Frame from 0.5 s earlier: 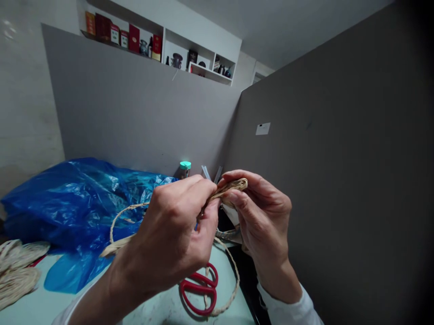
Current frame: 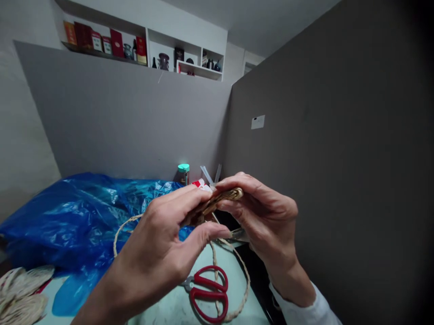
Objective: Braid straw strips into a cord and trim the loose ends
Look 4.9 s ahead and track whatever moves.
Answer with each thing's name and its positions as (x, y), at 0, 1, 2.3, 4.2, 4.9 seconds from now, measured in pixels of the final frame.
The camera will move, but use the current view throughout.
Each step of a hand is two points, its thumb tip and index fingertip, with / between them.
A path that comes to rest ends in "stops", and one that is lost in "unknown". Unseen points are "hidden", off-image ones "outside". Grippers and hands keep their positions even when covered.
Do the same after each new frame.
braided straw cord: (210, 205) (193, 194) (178, 188) (187, 201) (165, 217)
left hand: (219, 216)/(220, 217) (199, 176)/(203, 178) (184, 174)/(184, 177) unknown
right hand: (222, 202)/(220, 190) (199, 199)/(198, 186) (218, 194)/(215, 199) (234, 196)/(222, 195) (213, 206)/(210, 198)

